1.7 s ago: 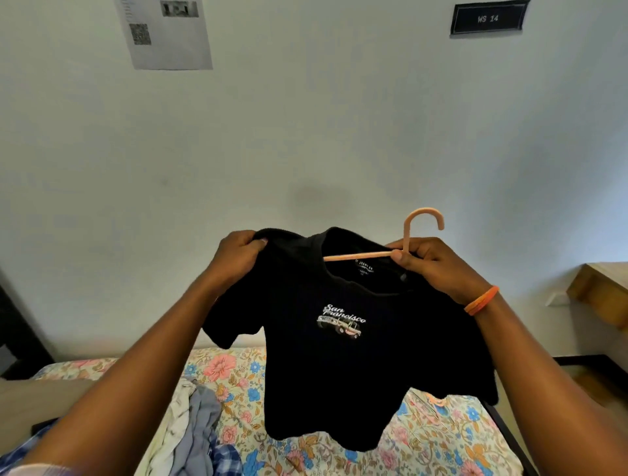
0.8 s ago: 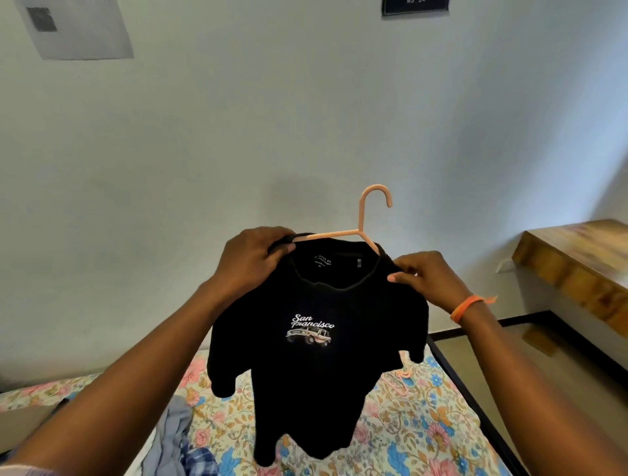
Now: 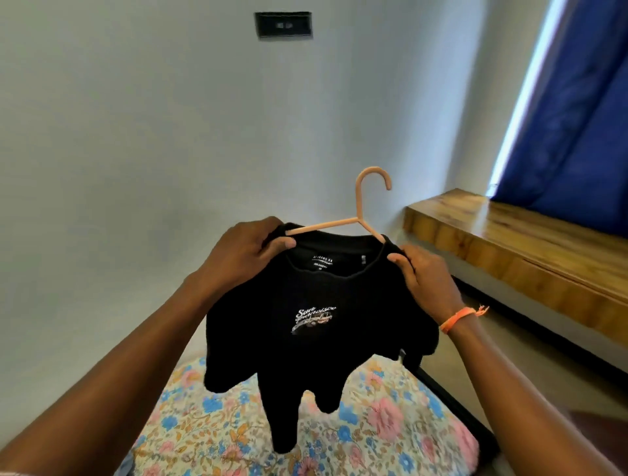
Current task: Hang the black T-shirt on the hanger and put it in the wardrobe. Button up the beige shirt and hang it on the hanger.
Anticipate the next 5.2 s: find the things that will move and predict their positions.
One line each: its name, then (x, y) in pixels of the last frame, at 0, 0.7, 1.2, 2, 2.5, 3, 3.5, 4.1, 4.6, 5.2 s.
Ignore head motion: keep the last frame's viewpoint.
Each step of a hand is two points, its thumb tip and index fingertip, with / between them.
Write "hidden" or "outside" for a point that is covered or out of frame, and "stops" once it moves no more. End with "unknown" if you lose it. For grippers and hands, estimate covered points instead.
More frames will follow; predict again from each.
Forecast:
black San Francisco T-shirt: (314, 332) outside hidden hidden hidden hidden hidden hidden hidden hidden
left hand: (295, 241)/(287, 238) outside unknown

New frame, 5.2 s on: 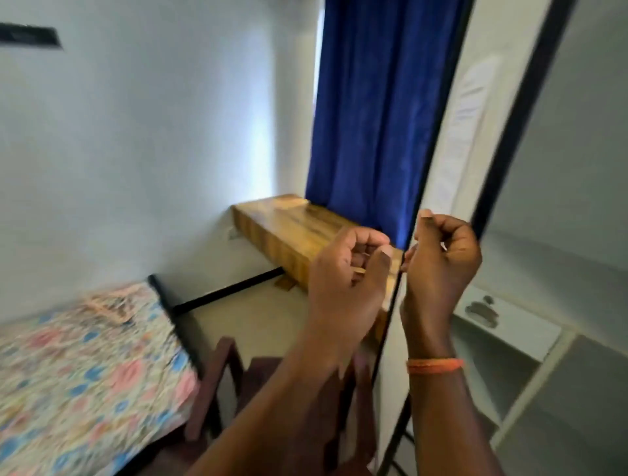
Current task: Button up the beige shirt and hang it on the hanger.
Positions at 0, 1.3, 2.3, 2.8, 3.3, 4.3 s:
left hand: (374, 250)/(378, 246) outside outside outside outside outside
right hand: (413, 211)/(410, 225) outside outside outside outside outside

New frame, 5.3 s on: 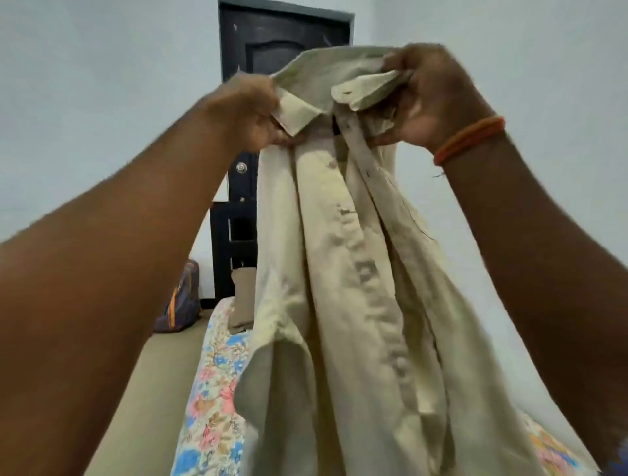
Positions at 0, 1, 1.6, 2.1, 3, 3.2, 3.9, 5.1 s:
beige button-up shirt: (358, 285) outside outside outside outside outside outside outside
left hand: (280, 124)/(303, 111) outside outside outside outside outside outside outside
right hand: (377, 84)/(355, 87) outside outside outside outside outside outside outside

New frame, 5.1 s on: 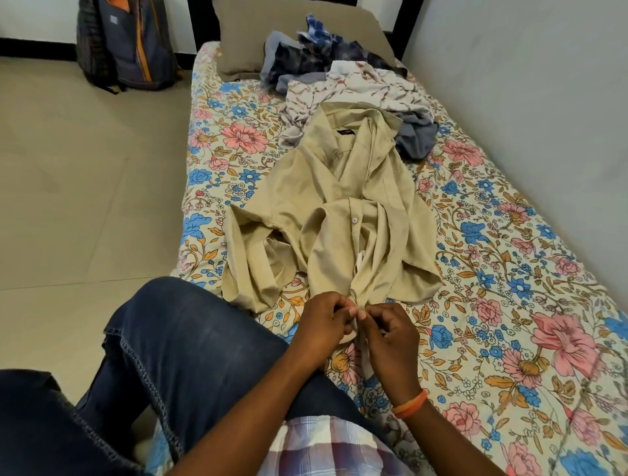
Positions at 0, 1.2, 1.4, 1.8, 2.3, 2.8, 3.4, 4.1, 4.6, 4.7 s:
left hand: (351, 307)/(359, 315) (346, 302)/(352, 315) (354, 314)/(352, 325) (376, 309)/(367, 314) (375, 277)/(375, 281) (372, 272)/(371, 276) (366, 279)/(367, 284) (359, 282)/(361, 290) (365, 290)/(364, 292) (366, 291)/(361, 292)
right hand: (362, 312)/(358, 314) (352, 316)/(353, 315) (368, 317)/(367, 317) (384, 282)/(386, 282) (387, 287)/(389, 287) (381, 277)/(382, 274) (374, 289)/(374, 280) (369, 291)/(367, 293) (381, 263)/(385, 262) (371, 251)/(381, 252)

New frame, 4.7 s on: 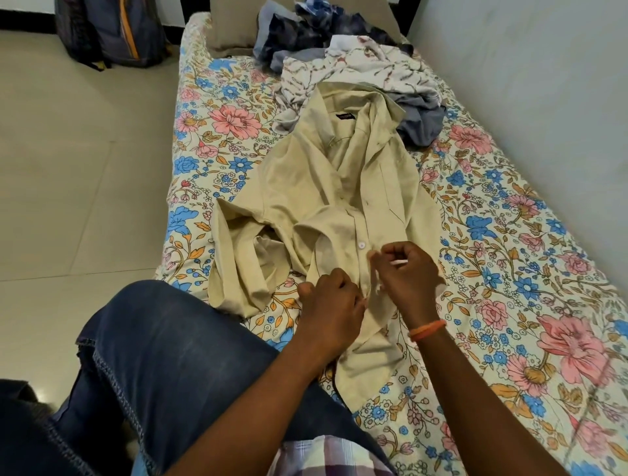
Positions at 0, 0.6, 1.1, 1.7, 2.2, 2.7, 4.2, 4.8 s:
left hand: (364, 295)/(359, 294) (352, 246)/(358, 246) (362, 252)/(362, 259) (362, 264)/(364, 269) (360, 266)/(362, 271) (360, 264)/(366, 269) (339, 235)/(341, 241) (339, 241)/(346, 244)
right hand: (370, 250)/(381, 252) (363, 255)/(374, 250) (386, 248)/(382, 257) (373, 268)/(369, 268) (368, 274)/(367, 267) (370, 273)/(370, 270) (365, 231)/(364, 229) (352, 243)/(352, 245)

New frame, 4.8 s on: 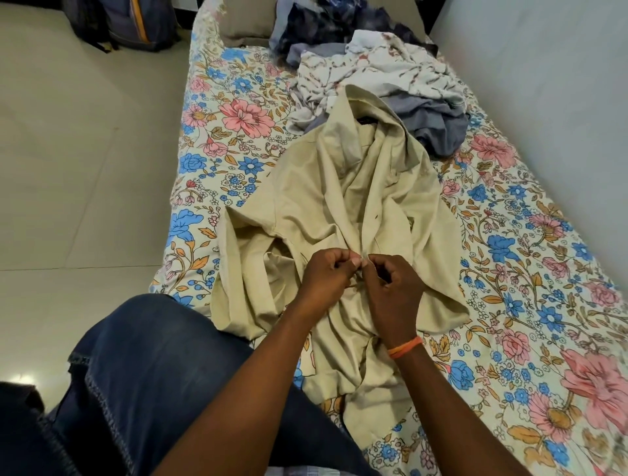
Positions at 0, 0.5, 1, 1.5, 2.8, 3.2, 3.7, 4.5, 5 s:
left hand: (354, 258)/(362, 263) (353, 260)/(360, 266) (353, 261)/(361, 268) (363, 263)/(364, 265) (337, 231)/(336, 232) (345, 227)/(343, 235) (350, 231)/(354, 236) (354, 235)/(356, 244) (344, 236)/(349, 243)
right hand: (369, 262)/(368, 264) (370, 269)/(365, 267) (369, 275)/(366, 268) (366, 273)/(363, 274) (371, 231)/(371, 235) (365, 237)/(368, 235) (361, 237)/(362, 236) (351, 243)/(351, 245) (354, 244)/(355, 242)

